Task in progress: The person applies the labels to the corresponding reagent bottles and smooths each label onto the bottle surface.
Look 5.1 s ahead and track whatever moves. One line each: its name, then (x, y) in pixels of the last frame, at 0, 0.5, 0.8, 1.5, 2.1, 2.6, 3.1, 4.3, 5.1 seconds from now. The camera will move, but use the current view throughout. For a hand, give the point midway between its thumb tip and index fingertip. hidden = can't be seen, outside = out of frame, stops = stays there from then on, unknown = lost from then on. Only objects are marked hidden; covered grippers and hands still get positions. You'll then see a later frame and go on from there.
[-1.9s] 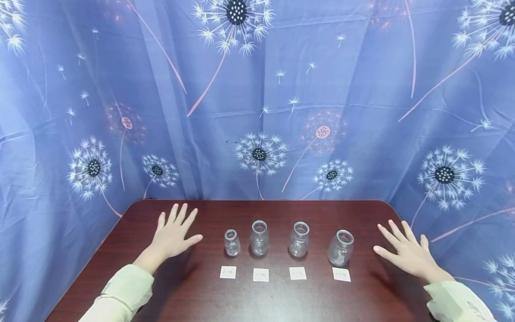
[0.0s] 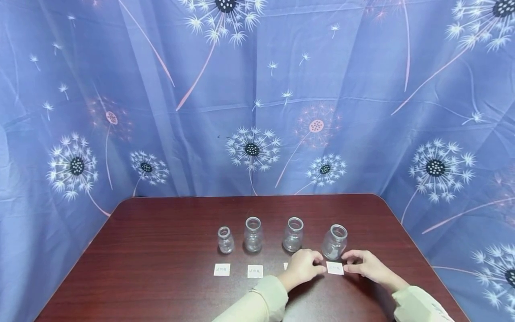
left hand: (327, 266) (332, 266) (332, 266) (332, 270) (332, 270) (331, 269) (332, 264) (337, 259) (338, 263)

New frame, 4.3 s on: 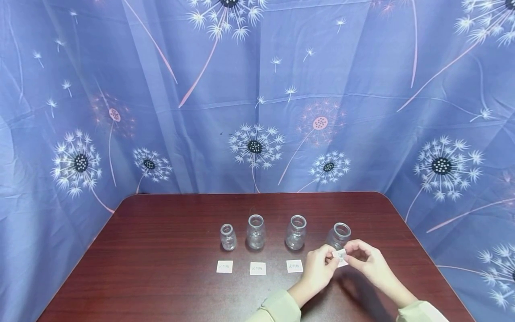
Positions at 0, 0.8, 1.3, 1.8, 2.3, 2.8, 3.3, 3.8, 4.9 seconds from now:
white sticker label with writing: (341, 259) (342, 262) (344, 263) (345, 264) (346, 265) (345, 267) (342, 263) (347, 258) (353, 256)
pale blue label backing paper: hidden hidden hidden hidden hidden hidden hidden (340, 258) (340, 271)
left hand: (340, 258) (341, 261) (343, 262) (343, 259) (343, 259) (344, 261) (339, 259) (339, 262) (339, 273)

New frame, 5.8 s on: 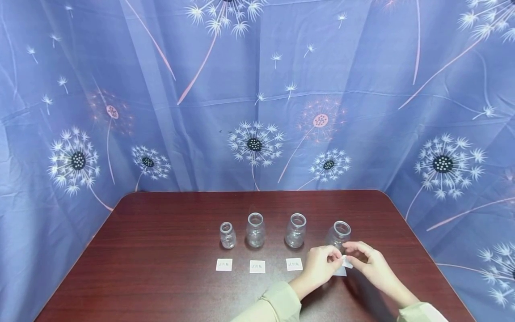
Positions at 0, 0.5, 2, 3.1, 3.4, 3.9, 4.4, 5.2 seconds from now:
white sticker label with writing: (347, 261) (341, 254) (341, 249) stops
left hand: (344, 258) (339, 254) (336, 248) (336, 235) stops
right hand: (349, 252) (352, 254) (352, 249) (343, 235) (342, 236) (343, 237) stops

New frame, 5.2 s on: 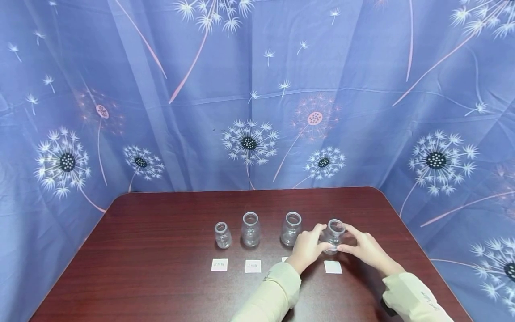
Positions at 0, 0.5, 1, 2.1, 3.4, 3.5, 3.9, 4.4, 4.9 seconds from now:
white sticker label with writing: (285, 259) (285, 259) (285, 259) (285, 259) (288, 263) (288, 263) (289, 263) (295, 257) (295, 249)
left hand: (332, 235) (331, 235) (334, 234) (306, 243) (286, 265) (286, 264) (286, 263) (286, 256) (292, 251)
right hand: (342, 237) (337, 236) (338, 237) (318, 237) (295, 263) (295, 263) (296, 263) (302, 257) (304, 251)

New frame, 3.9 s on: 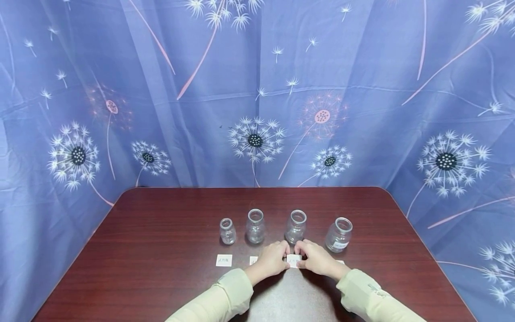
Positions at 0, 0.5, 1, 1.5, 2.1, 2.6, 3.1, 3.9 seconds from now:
white sticker label with writing: (294, 261) (300, 255) (300, 247) (297, 251) (299, 249) (301, 254) stops
left hand: (291, 261) (291, 254) (297, 249) (295, 250) (297, 250) (299, 253) stops
right hand: (300, 261) (307, 256) (309, 249) (305, 255) (306, 246) (306, 249) stops

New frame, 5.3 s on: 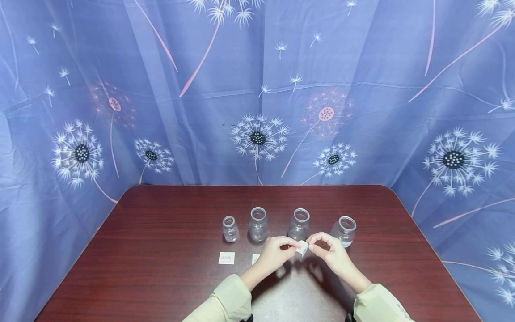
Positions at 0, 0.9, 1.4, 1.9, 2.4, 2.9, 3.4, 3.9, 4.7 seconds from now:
white sticker label with writing: (303, 248) (317, 243) (315, 246) (313, 249) (309, 257) (305, 254) (301, 242) (300, 236) (300, 234)
pale blue label backing paper: (299, 253) (301, 258) (296, 263) stops
left hand: (300, 248) (299, 258) (291, 261) (295, 261) (308, 247) (301, 251) (298, 241) (297, 236) (296, 235)
right hand: (312, 247) (322, 238) (319, 241) (317, 242) (311, 249) (312, 245) (310, 241) (309, 236) (310, 237)

